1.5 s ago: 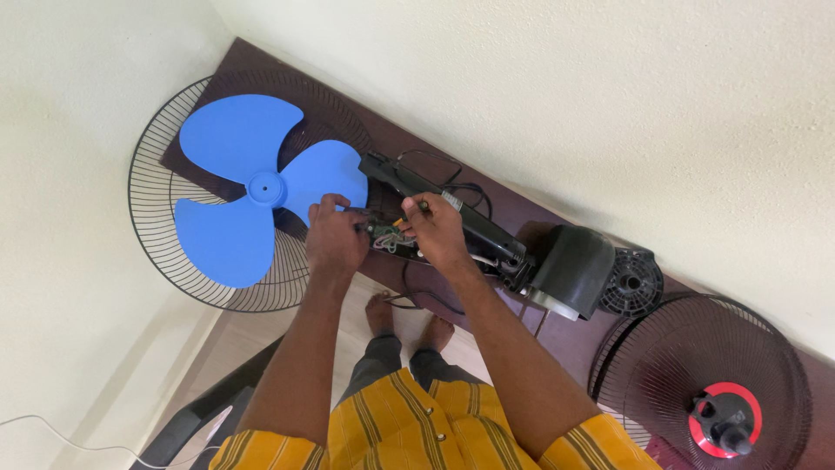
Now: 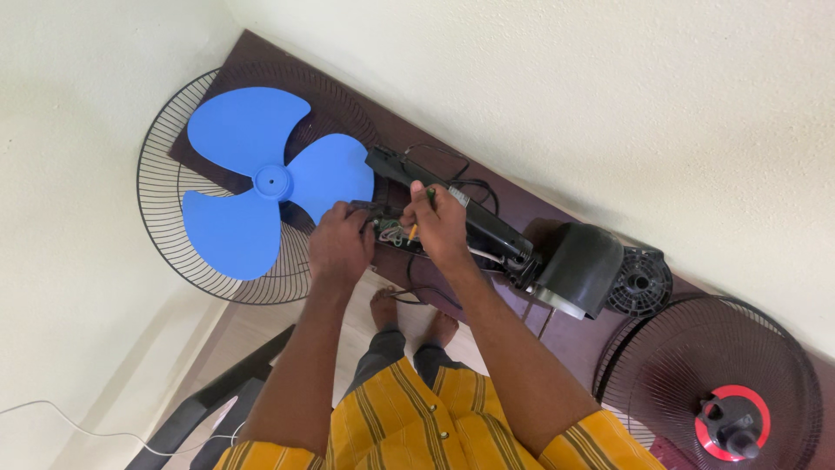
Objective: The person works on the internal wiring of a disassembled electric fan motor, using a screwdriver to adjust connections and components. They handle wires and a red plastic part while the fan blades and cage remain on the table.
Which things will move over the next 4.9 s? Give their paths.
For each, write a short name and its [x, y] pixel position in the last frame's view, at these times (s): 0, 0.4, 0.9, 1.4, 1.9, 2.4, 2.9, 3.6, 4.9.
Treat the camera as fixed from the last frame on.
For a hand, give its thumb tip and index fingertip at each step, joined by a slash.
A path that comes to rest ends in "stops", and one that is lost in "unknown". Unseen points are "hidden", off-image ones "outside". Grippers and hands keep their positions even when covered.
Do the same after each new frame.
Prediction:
green-handled screwdriver: [421, 214] [391, 210] [405, 202] [515, 212] [550, 250] [583, 285] [517, 259] [486, 254] [487, 245]
wire bundle with white switch: [391, 232] [394, 237] [398, 237] [470, 265] [470, 265] [470, 265] [496, 263] [481, 255] [471, 258]
left hand: [370, 227]/[364, 216] [375, 221]/[364, 214] [370, 210]/[371, 211] [482, 213]/[485, 214] [592, 360]/[587, 362] [558, 289]/[556, 289] [489, 272]/[494, 250] [467, 269]/[473, 231] [465, 247]/[462, 224]
right hand: [416, 185]/[414, 208] [383, 220]/[393, 219] [386, 201]/[389, 208] [498, 210]/[502, 227] [602, 361]/[602, 369] [568, 285]/[564, 295] [508, 268]/[510, 255] [491, 266]/[485, 247] [473, 243]/[472, 239]

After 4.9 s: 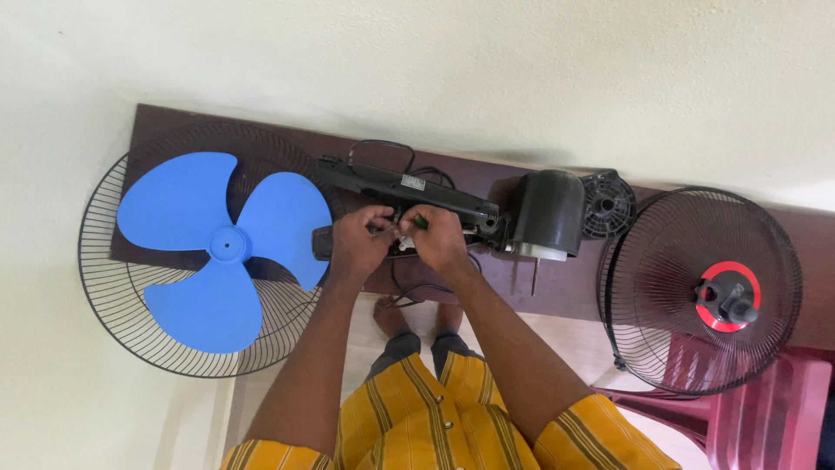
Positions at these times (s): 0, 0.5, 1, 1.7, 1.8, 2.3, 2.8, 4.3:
green-handled screwdriver: [420, 222] [424, 214] [434, 204] [448, 188] [454, 183] [476, 183] [495, 204] [407, 202]
left hand: [398, 231]/[389, 210] [388, 229]/[389, 227] [402, 226]/[390, 231] [406, 240]/[400, 236] [407, 239]/[400, 235] [403, 229]/[400, 229] [404, 225]/[393, 220] [355, 207]/[356, 204]
right hand: [406, 225]/[405, 221] [411, 207]/[406, 219] [441, 224]/[433, 187] [459, 207]/[442, 188] [466, 200]/[445, 183] [466, 210]/[467, 190] [485, 222]/[481, 195] [398, 212]/[403, 180]

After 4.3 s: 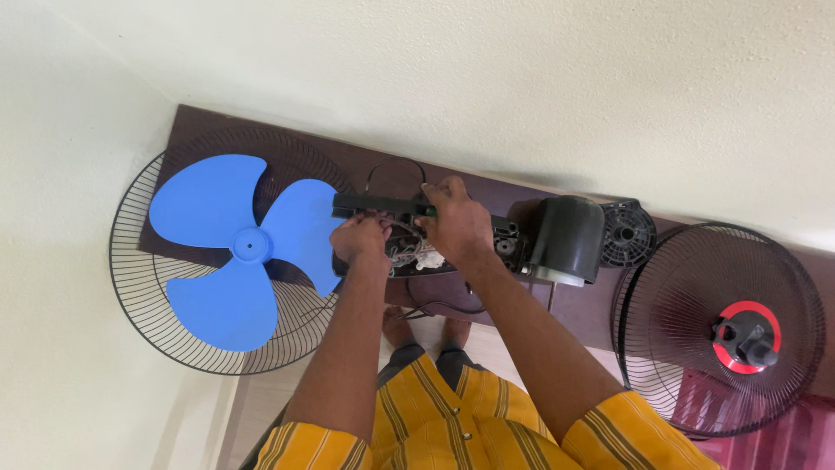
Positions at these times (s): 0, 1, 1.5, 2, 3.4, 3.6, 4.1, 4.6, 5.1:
green-handled screwdriver: [429, 211] [433, 207] [431, 204] [430, 203] [402, 235] [403, 234] [396, 233] [399, 266] [392, 263]
wire bundle with white switch: [417, 255] [425, 260] [419, 258] [421, 259] [382, 259] stops
left hand: [376, 213]/[377, 210] [422, 233]/[422, 242] [402, 212]/[406, 221] [418, 257]/[406, 254] [373, 267]/[371, 247] [369, 263]/[374, 242] [377, 260]/[374, 243] [367, 261]/[377, 245] [381, 249]/[383, 259]
right hand: [420, 220]/[427, 190] [421, 208]/[426, 196] [418, 206]/[424, 193] [415, 205]/[423, 191] [382, 244]/[386, 244] [384, 238]/[390, 241] [396, 238]/[389, 226] [382, 277]/[390, 256] [381, 268]/[394, 257]

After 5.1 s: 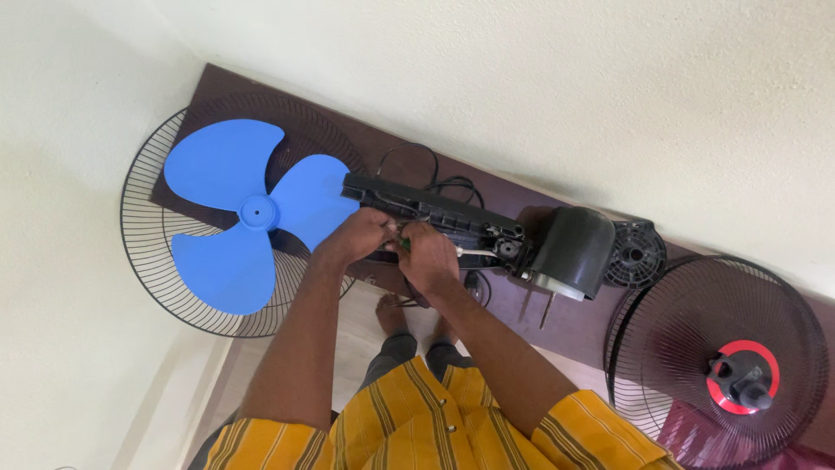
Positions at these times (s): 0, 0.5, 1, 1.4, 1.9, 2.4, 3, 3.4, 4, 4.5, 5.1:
green-handled screwdriver: [403, 243] [430, 234] [411, 248] [420, 234] [439, 220] [435, 242] [450, 245] [463, 242] [467, 249] stops
wire bundle with white switch: [395, 235] [403, 235] [413, 232] [399, 229] [416, 235] [421, 242] [425, 244] [428, 243] [430, 242] stops
left hand: [394, 228]/[394, 239] [394, 222]/[396, 234] [395, 221]/[394, 222] [400, 235]/[401, 222] [401, 229]/[401, 224] [410, 242]/[406, 227] [413, 244]/[409, 228] [409, 244]/[411, 233] [420, 256]/[414, 226] [415, 244]/[414, 222] [417, 254]/[428, 226]
right hand: [392, 247]/[406, 238] [416, 231]/[415, 231] [395, 259]/[393, 250] [407, 243]/[411, 226] [420, 228]/[422, 222] [421, 260]/[429, 235] [429, 262]/[439, 229] [442, 246]/[447, 238] [455, 254]/[459, 241] stops

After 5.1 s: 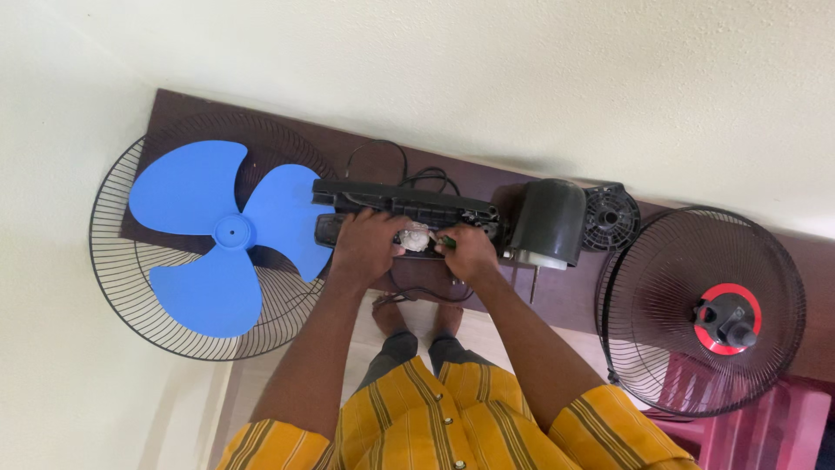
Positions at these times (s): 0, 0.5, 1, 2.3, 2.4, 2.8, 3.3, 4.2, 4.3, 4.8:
green-handled screwdriver: [446, 242] [435, 237] [434, 238] [423, 227] [411, 231] [435, 233] [415, 237] [431, 199] [433, 199] [446, 189]
long black plastic housing cover: [404, 205] [404, 205] [404, 205] [404, 205] [404, 205] [404, 205] [404, 205] [421, 206] [422, 205] [429, 194]
wire bundle with white switch: [414, 238] [410, 240] [412, 238] [407, 234] [402, 234] [417, 236] [392, 238] [420, 244] [420, 244] [426, 237]
left hand: [397, 255]/[405, 225] [384, 240]/[396, 217] [391, 239]/[390, 227] [377, 241]/[393, 218] [382, 237]/[397, 216] [402, 240]/[393, 225] [378, 244]/[381, 220] [371, 201]/[372, 200] [373, 201]/[370, 199] [392, 187]/[387, 188]
right hand: [439, 246]/[438, 234] [418, 240]/[422, 226] [413, 256]/[426, 228] [414, 224]/[418, 226] [407, 231]/[409, 229] [429, 239]/[430, 229] [402, 241]/[411, 224] [429, 206]/[429, 189] [430, 203]/[431, 188] [439, 193]/[441, 179]

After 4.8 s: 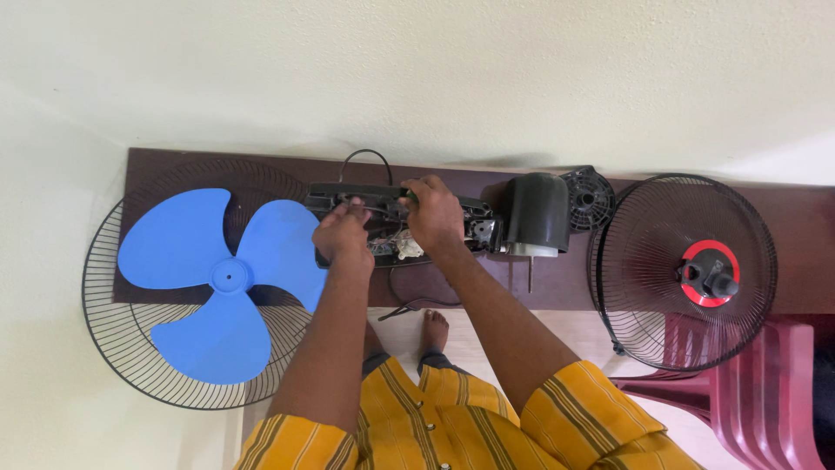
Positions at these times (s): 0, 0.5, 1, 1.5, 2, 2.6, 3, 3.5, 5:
green-handled screwdriver: [410, 195] [411, 196] [413, 194] [420, 201] [426, 219] [421, 237] [420, 234] [411, 231] [375, 237]
wire bundle with white switch: [401, 244] [404, 246] [410, 246] [404, 242] [401, 241] [397, 242] [396, 242] [392, 243] [358, 247]
left hand: [360, 201]/[355, 202] [373, 201]/[383, 212] [412, 230]/[402, 229] [380, 234]/[374, 227] [380, 235]/[370, 234] [372, 239]/[364, 237] [372, 239]/[363, 238] [371, 236]/[368, 231] [340, 262]/[339, 241]
right hand: [403, 200]/[403, 186] [404, 198]/[405, 185] [404, 195]/[405, 182] [410, 210]/[412, 194] [413, 223]/[418, 216] [411, 244]/[412, 231] [411, 241]/[410, 232] [400, 240]/[402, 228] [370, 244]/[369, 237]

